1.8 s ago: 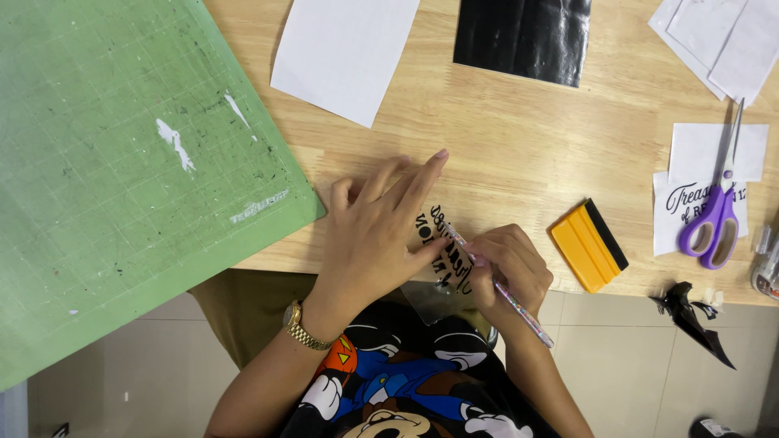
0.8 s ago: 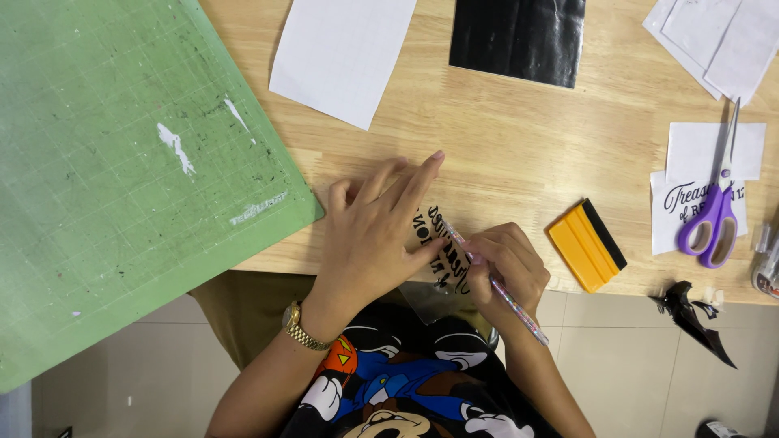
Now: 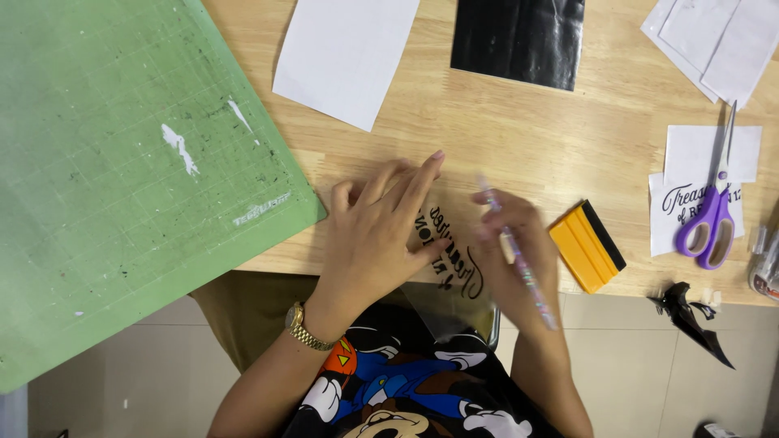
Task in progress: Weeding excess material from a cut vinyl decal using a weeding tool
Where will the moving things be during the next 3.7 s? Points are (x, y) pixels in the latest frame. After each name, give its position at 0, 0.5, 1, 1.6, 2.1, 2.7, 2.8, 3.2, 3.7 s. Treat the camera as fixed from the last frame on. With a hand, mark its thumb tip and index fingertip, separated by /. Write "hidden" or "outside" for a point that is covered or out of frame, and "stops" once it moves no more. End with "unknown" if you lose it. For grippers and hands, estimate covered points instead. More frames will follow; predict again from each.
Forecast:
patterned weeding pen: (516, 252) (476, 239) (463, 234) (462, 230) (465, 231) (461, 231) (462, 231) (465, 235) (498, 240)
left hand: (450, 240)/(440, 156) (440, 239)/(431, 147) stops
right hand: (486, 227)/(495, 222) (448, 222)/(464, 240) (442, 221)/(450, 238) (448, 218)/(452, 235) (445, 215)/(455, 238) (444, 220)/(452, 236) (450, 221)/(452, 236) (461, 221)/(456, 237) (476, 219)/(492, 244)

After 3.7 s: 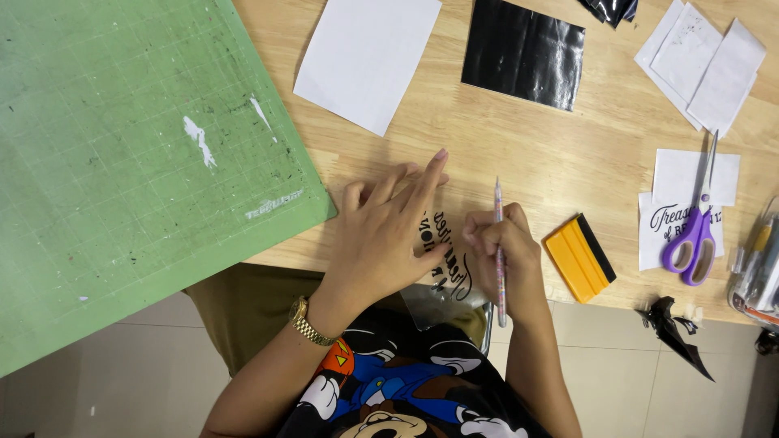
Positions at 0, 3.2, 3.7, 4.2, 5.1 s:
patterned weeding pen: (500, 252) hidden (614, 331) (577, 268) (470, 280)
clear decal sheet with black lettering: (443, 257) (462, 225) (462, 225) (462, 225) (454, 221)

